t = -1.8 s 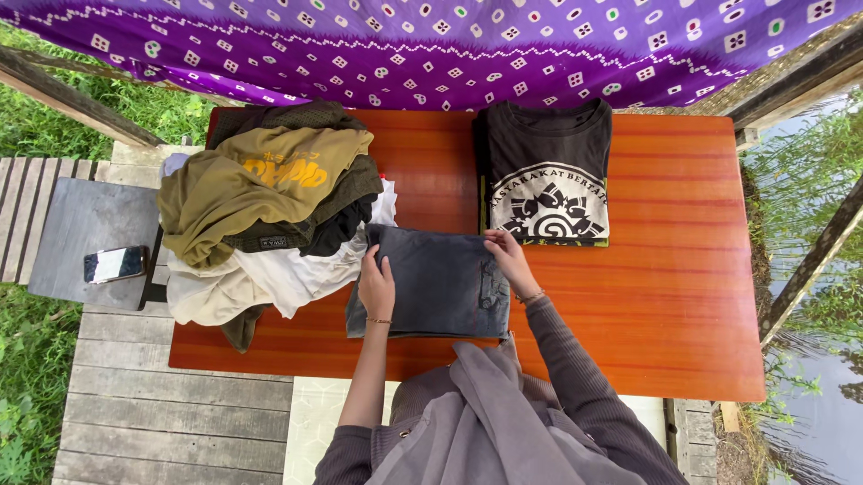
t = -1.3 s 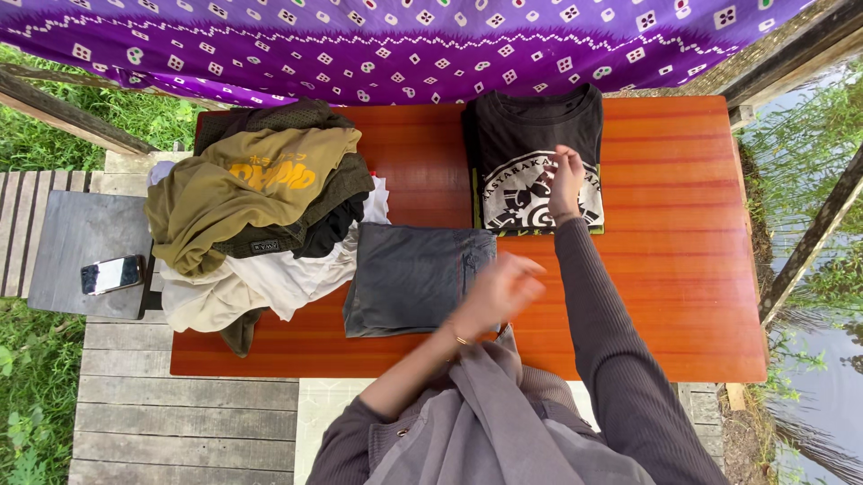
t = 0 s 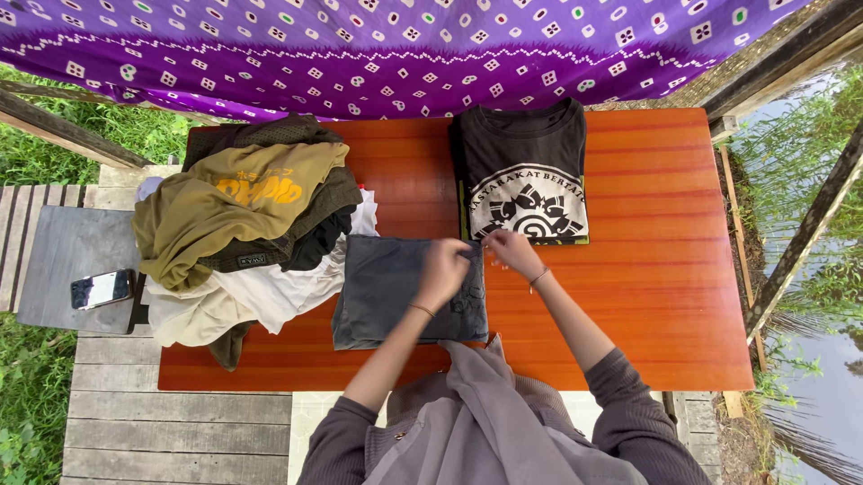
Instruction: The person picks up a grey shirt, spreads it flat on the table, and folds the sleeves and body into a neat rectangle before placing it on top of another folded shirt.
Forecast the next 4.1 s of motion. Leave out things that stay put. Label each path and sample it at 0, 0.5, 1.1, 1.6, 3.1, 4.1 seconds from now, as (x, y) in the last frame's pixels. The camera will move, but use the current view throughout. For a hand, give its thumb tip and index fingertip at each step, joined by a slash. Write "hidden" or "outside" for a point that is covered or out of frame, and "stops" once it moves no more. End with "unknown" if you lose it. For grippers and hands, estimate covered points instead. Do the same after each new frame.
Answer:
grey t-shirt with red print: (410, 291) (408, 291) (407, 291) (407, 290) (431, 259) (428, 267)
left hand: (462, 258)/(464, 247) (402, 234)/(397, 229) (471, 234)/(464, 235) (415, 226)/(406, 220) (386, 241)/(418, 239) (396, 322)/(382, 302)
right hand: (490, 238)/(487, 240) (472, 260)/(478, 255) (473, 260)/(478, 256) (470, 267)/(475, 262) (435, 333)/(402, 309) (484, 309)/(484, 311)

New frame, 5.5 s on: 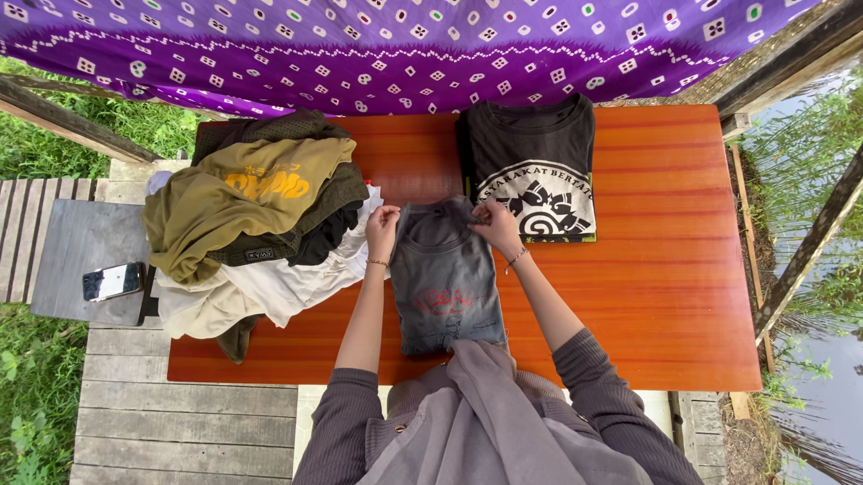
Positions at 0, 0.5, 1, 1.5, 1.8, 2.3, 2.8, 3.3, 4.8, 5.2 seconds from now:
left hand: (401, 207)/(398, 205) (389, 228)/(391, 223) (383, 257)/(370, 244) (389, 258)/(386, 266) (389, 262)/(390, 268) (382, 264)/(394, 265) (394, 270)/(402, 271) (384, 273)/(391, 276) (386, 242)/(373, 237) (389, 229)/(380, 226)
right hand: (471, 227)/(479, 215) (460, 239)/(455, 236) (496, 246)/(495, 239) (482, 251)/(486, 250) (488, 251)/(476, 259) (474, 256)/(469, 267) (481, 256)/(472, 272) (486, 260)/(482, 272) (479, 227)/(491, 213) (466, 229)/(474, 216)

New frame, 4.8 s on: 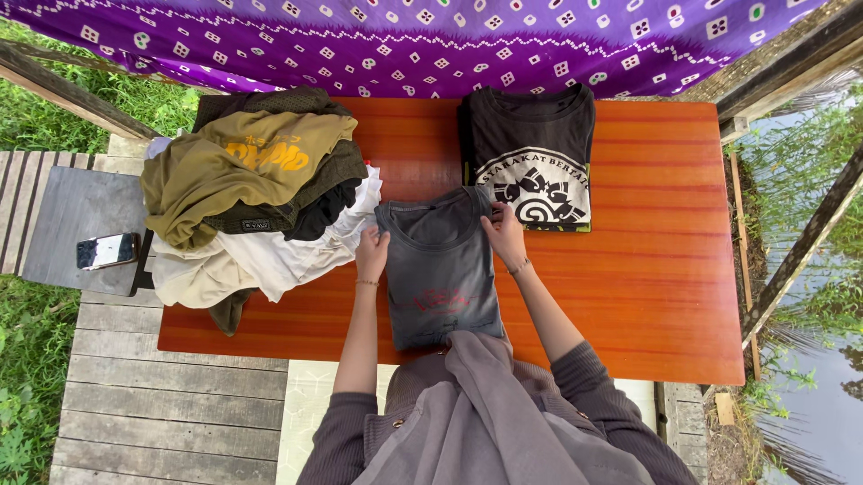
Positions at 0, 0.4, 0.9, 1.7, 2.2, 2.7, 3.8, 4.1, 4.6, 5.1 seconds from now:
left hand: (389, 227)/(376, 222) (392, 215)/(383, 212) (381, 225)/(387, 221) (393, 208)/(396, 205) (401, 216)/(384, 217) (393, 204)/(380, 200) (412, 273)/(387, 256) (411, 284)/(387, 269) (413, 265)/(398, 252) (415, 256)/(401, 227)
right hand: (482, 216)/(495, 204) (470, 218)/(478, 205) (484, 213)/(483, 213) (480, 222)/(478, 230) (485, 220)/(478, 225) (480, 206)/(474, 207) (494, 277)/(498, 269) (490, 280)/(492, 275) (472, 261)/(481, 248) (472, 256)/(466, 232)

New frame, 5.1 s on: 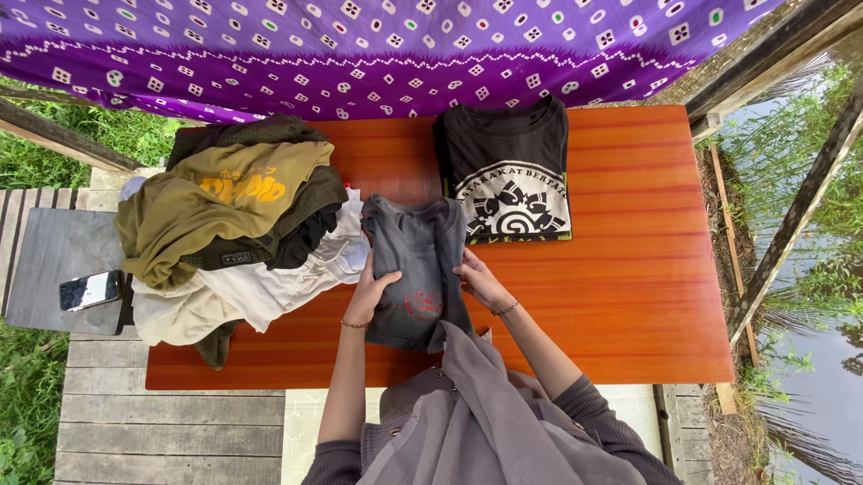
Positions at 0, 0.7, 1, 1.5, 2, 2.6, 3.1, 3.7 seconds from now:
grey t-shirt with red print: (417, 273) (518, 162) (512, 164) (513, 162) (513, 161) (511, 167) (528, 128) (517, 158)
left hand: (398, 274)/(383, 245) (478, 168)/(469, 135) (477, 185)/(461, 165) (481, 197)/(481, 194) (474, 190)/(478, 189) (470, 206)/(471, 204) (492, 142)/(491, 125) (480, 204)/(474, 181)
right hand: (455, 270)/(449, 246) (582, 158)/(570, 131) (556, 186)/(553, 182) (550, 195)/(550, 205) (562, 193)/(563, 210) (556, 223)/(555, 238) (599, 124)/(599, 129) (571, 207)/(563, 200)

